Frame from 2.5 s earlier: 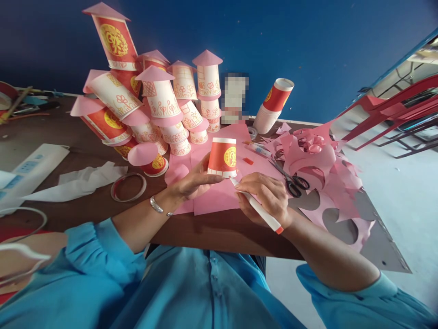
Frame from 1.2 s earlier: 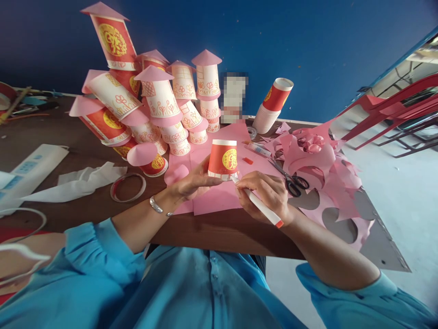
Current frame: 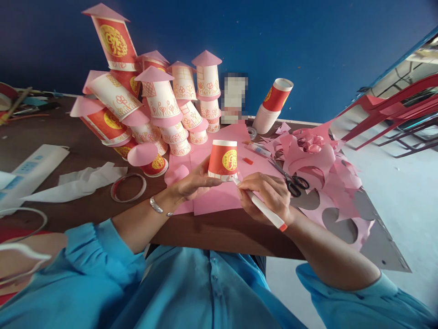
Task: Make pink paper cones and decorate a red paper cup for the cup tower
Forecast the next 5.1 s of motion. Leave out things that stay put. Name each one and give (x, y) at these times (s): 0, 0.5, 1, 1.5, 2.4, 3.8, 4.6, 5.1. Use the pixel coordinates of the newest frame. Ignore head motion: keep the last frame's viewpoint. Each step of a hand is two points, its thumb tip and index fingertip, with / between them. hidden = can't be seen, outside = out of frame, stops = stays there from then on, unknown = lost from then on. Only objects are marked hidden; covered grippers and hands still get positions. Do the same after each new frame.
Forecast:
left hand: (224, 183)/(230, 158) (220, 174)/(228, 154) (225, 181)/(232, 156) (224, 182)/(231, 155) (223, 183)/(230, 161) (223, 182)/(229, 159) (227, 181)/(233, 157) (227, 181)/(234, 155)
right hand: (241, 186)/(238, 190) (240, 184)/(238, 181) (237, 191)/(236, 192) (239, 186)/(237, 190) (240, 186)/(239, 192) (242, 185)/(240, 189) (239, 188)/(237, 192) (239, 190)/(236, 193)

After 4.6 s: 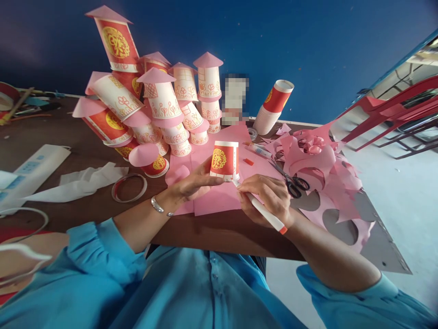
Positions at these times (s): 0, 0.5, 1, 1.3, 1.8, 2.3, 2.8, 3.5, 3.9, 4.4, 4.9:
right hand: (240, 189)/(238, 193) (240, 190)/(237, 194) (238, 189)/(237, 192) (238, 189)/(236, 192) (238, 188)/(236, 188) (240, 190)/(237, 192) (239, 187)/(238, 190) (240, 188)/(237, 191) (241, 185)/(239, 190) (241, 188)/(239, 192) (240, 185)/(238, 183)

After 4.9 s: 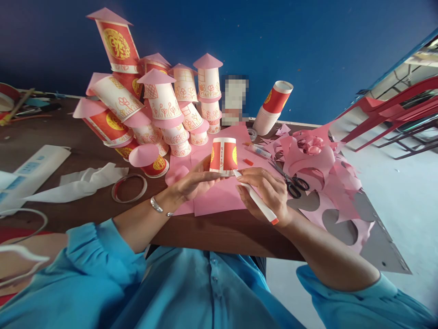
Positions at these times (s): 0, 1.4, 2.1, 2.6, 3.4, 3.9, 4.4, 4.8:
white marker with red end: (259, 201) (257, 206) (259, 207) (260, 206) (260, 205) (259, 211) (258, 210) (257, 209)
left hand: (223, 175)/(229, 157) (228, 182)/(233, 156) (228, 183)/(233, 157) (228, 183)/(233, 157) (227, 178)/(234, 158) (227, 182)/(232, 155) (230, 184)/(236, 157) (229, 185)/(235, 158)
right hand: (240, 185)/(238, 183) (237, 188)/(235, 191) (238, 188)/(236, 191) (241, 187)/(238, 191) (240, 186)/(237, 188) (239, 191)/(236, 195) stops

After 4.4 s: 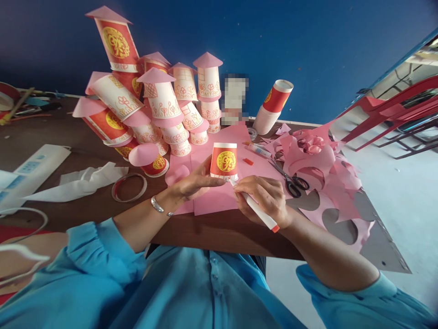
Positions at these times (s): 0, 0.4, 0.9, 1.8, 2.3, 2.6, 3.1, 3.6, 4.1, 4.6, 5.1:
white marker with red end: (257, 209) (256, 208) (260, 209) (264, 208) (262, 209) (267, 205) (261, 206) (267, 200) (265, 206) (262, 207) (265, 208)
right hand: (237, 190)/(235, 193) (236, 189)/(234, 192) (238, 191)/(236, 195) (243, 188)/(239, 193) (241, 189)/(238, 194) (246, 185)/(243, 190) (242, 186)/(240, 192) (246, 181)/(244, 183) (241, 187)/(239, 188) (239, 188)/(237, 192) (241, 189)/(239, 194)

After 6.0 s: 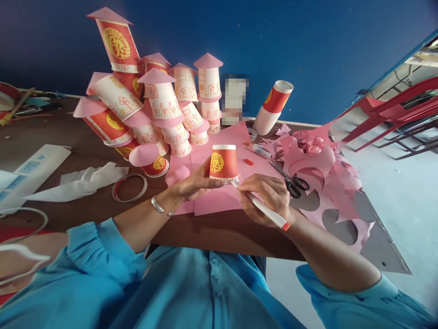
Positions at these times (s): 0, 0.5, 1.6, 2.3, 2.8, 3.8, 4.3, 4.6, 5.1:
white marker with red end: (265, 209) (266, 209) (263, 201) (262, 207) (260, 207) (263, 206) (263, 195) (263, 201) (261, 207)
left hand: (227, 184)/(233, 154) (228, 185)/(233, 156) (230, 179)/(225, 143) (231, 186)/(227, 144) (231, 186)/(228, 147) (227, 185)/(230, 153) (227, 182)/(232, 147) (227, 187)/(232, 150) (228, 187)/(233, 153)
right hand: (241, 190)/(238, 194) (241, 191)/(240, 197) (240, 185)/(238, 182) (240, 188)/(238, 192) (240, 189)/(238, 194) (242, 188)/(239, 193) (244, 178)/(243, 176) (240, 184)/(239, 183) (239, 189)/(238, 192)

